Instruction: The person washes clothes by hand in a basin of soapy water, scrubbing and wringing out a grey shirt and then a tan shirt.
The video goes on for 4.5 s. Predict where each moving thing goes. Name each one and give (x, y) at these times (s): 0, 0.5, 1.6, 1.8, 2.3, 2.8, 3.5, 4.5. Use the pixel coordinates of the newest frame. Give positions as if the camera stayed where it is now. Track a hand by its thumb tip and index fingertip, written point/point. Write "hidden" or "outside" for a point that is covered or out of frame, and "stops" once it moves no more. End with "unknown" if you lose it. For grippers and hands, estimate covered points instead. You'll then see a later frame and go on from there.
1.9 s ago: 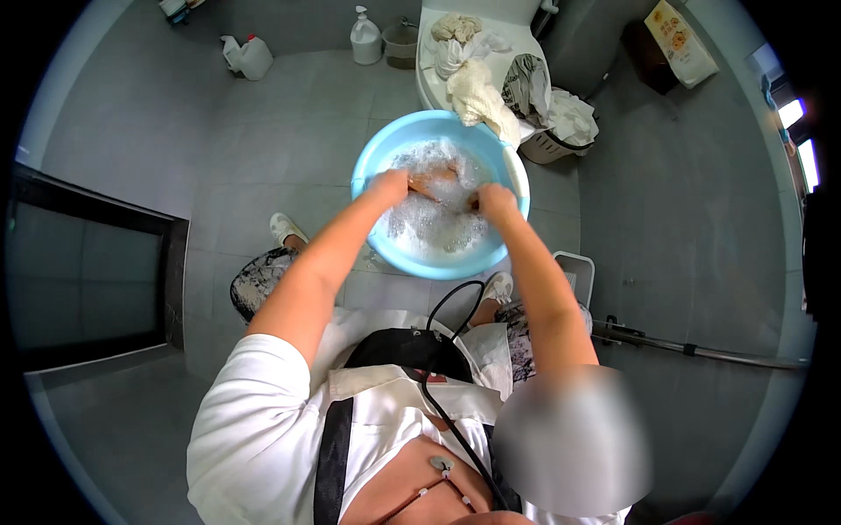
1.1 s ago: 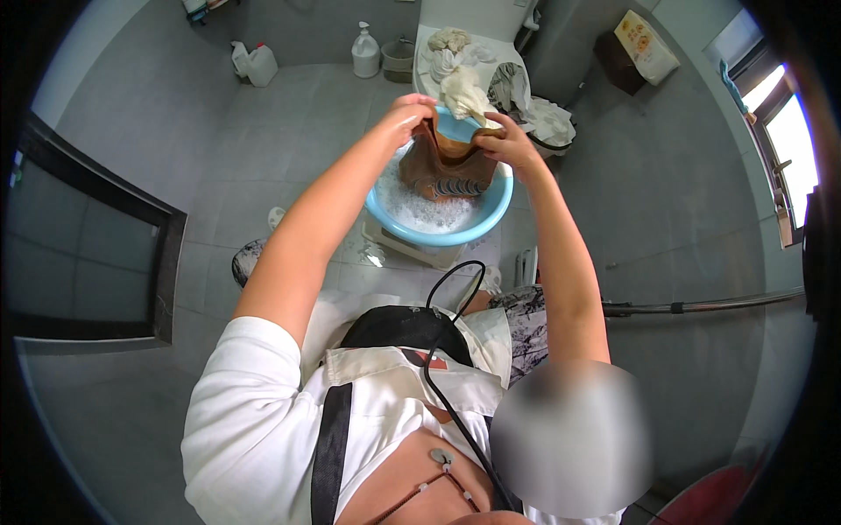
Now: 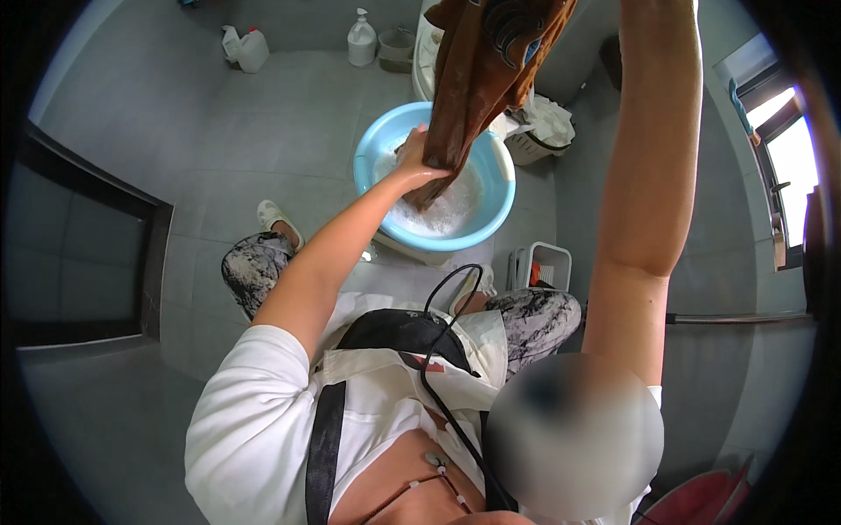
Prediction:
tan shirt: (481, 72) (453, 157) (425, 225) (423, 212) (423, 182) (434, 171) (443, 216) (446, 183)
left hand: (449, 169)/(432, 133) (406, 161)/(397, 157) (409, 218)/(406, 213) (404, 209)/(404, 207) (414, 151)/(420, 145) (417, 121)/(434, 112) (419, 220)/(424, 215) (438, 224)/(438, 218)

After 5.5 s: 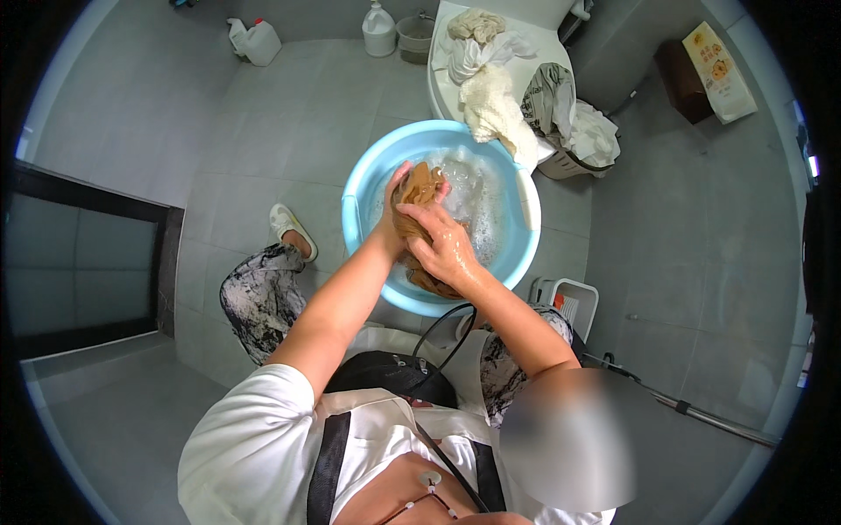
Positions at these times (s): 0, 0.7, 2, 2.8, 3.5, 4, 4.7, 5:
tan shirt: (418, 210) (455, 234) (435, 251) (446, 223) (447, 209) (452, 227) (450, 247) (443, 223)
left hand: (401, 165)/(433, 168) (408, 175)/(410, 173) (428, 167)/(443, 175) (383, 151)/(416, 145) (377, 142)/(403, 150) (427, 206)/(413, 164) (438, 199)/(434, 193) (410, 166)/(432, 170)
right hand: (414, 233)/(408, 207) (482, 187)/(482, 177) (427, 211)/(432, 198) (469, 214)/(471, 197) (494, 174)/(486, 165) (464, 191)/(473, 167) (474, 197)/(473, 196) (478, 184)/(475, 180)

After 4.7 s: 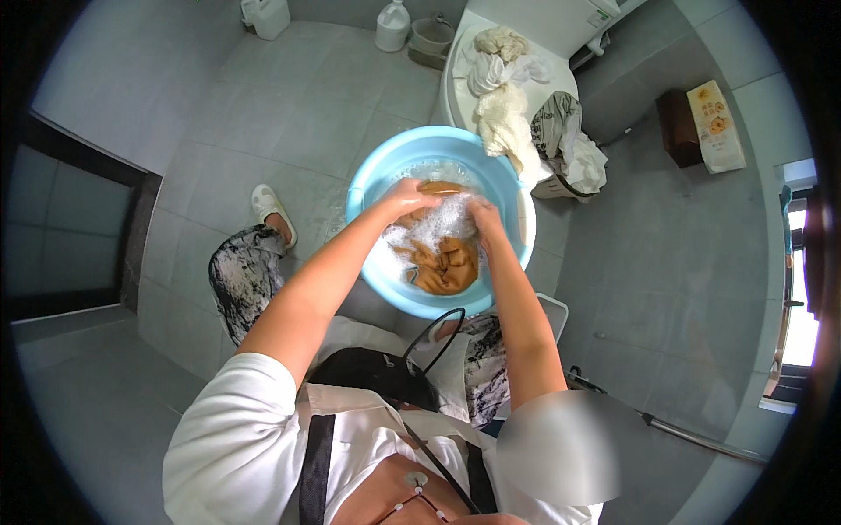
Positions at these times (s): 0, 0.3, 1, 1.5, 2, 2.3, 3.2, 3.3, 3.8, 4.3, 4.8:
tan shirt: (442, 249) (442, 226) (426, 260) (432, 228) (421, 254) (419, 254) (445, 235) (445, 235) (434, 236) (422, 254) (419, 251)
left hand: (439, 203)/(434, 196) (420, 167)/(439, 173) (440, 178)/(457, 184) (425, 193)/(404, 163) (422, 222)/(420, 212) (407, 205)/(410, 193) (438, 172)/(458, 178) (437, 174)/(457, 180) (423, 179)/(425, 186) (423, 210)/(418, 193) (420, 193)/(418, 180)
right hand: (471, 206)/(469, 204) (481, 194)/(477, 190) (443, 192)/(451, 186) (466, 191)/(483, 173) (449, 221)/(451, 213) (464, 212)/(470, 209) (463, 186)/(472, 187) (460, 186)/(470, 186) (467, 185)/(482, 188) (438, 223)/(446, 210) (450, 216)/(456, 206)

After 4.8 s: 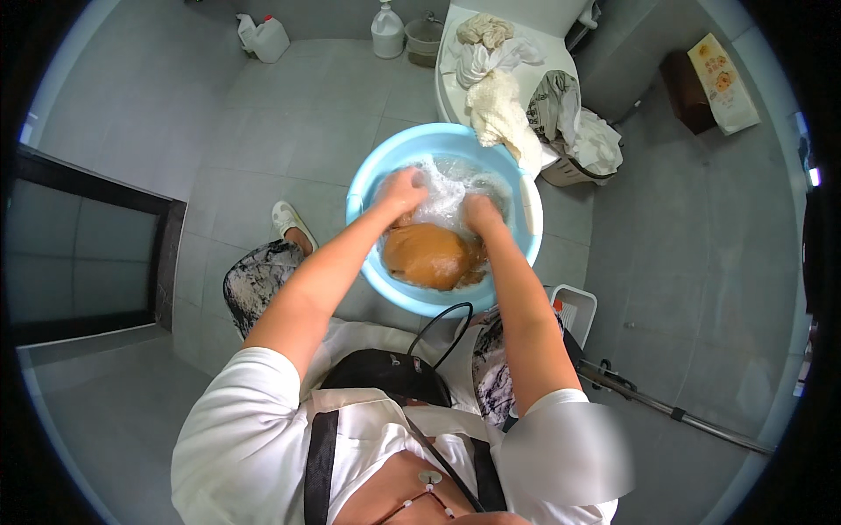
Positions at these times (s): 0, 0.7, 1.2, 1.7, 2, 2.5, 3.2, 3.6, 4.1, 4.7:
tan shirt: (431, 252) (422, 225) (438, 237) (434, 229) (434, 253) (420, 228) (443, 209) (443, 194) (466, 186) (452, 225)
left hand: (423, 194)/(421, 181) (435, 160)/(461, 173) (445, 181)/(455, 190) (426, 215)/(424, 179) (420, 216)/(426, 200) (411, 162)/(431, 169) (425, 160)/(443, 166) (423, 146)/(453, 145) (414, 144)/(420, 132) (435, 177)/(440, 173)
right hand: (459, 214)/(465, 203) (405, 241)/(423, 231) (459, 178)/(465, 181) (448, 213)/(460, 178) (444, 226)/(450, 212) (424, 192)/(431, 169) (474, 153)/(471, 147) (459, 239)/(475, 191) (514, 196)/(518, 166) (446, 239)/(468, 205)

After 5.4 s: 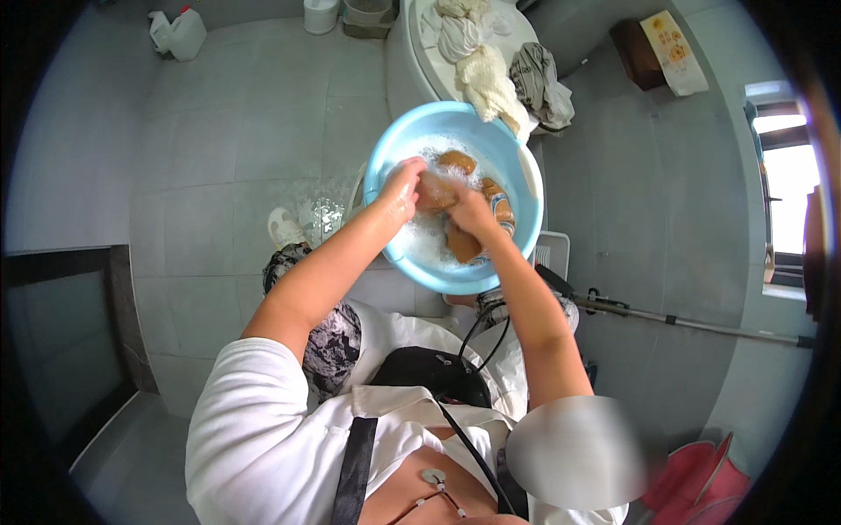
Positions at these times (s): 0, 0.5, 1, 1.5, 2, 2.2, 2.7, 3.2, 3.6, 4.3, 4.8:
tan shirt: (457, 205) (511, 184) (495, 196) (467, 201) (445, 200) (441, 200) (496, 197) (472, 207) (447, 201) (431, 212) (452, 213)
left hand: (425, 161)/(421, 157) (422, 158)/(417, 156) (446, 157)/(464, 170) (430, 136)/(429, 141) (425, 150)/(419, 144) (421, 153)/(418, 149) (446, 194)/(446, 146) (423, 160)/(429, 145) (431, 167)/(435, 154) (413, 158)/(410, 158) (418, 176)/(422, 177)
right hand: (455, 206)/(445, 183) (571, 197)/(567, 139) (567, 181)/(561, 140) (519, 217)/(513, 200) (461, 230)/(470, 212) (459, 223)/(461, 215) (560, 201)/(549, 168) (525, 221)/(520, 198) (444, 225)/(459, 174) (439, 210)/(441, 206) (484, 189)/(480, 168)

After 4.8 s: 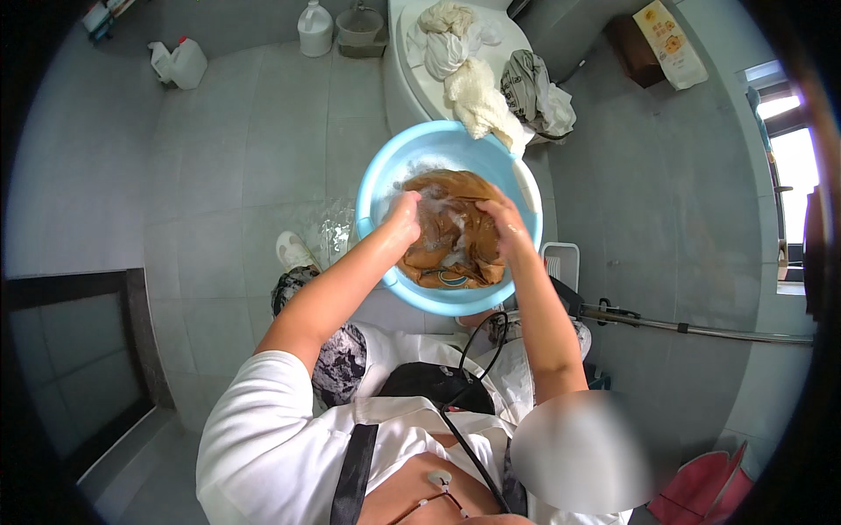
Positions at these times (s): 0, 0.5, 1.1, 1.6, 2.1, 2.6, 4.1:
tan shirt: (452, 230) (467, 226) (449, 240) (431, 220) (451, 222) (432, 239) (475, 231)
left hand: (418, 194)/(423, 194) (451, 250)/(463, 246) (421, 171)/(437, 175) (435, 166)/(447, 178) (430, 171)/(437, 174) (413, 182)/(408, 177) (462, 202)/(457, 189)
right hand: (480, 205)/(477, 184) (472, 193)/(470, 180) (448, 210)/(454, 193) (424, 226)/(434, 209) (483, 197)/(486, 196) (461, 230)/(458, 220) (518, 204)/(499, 183)

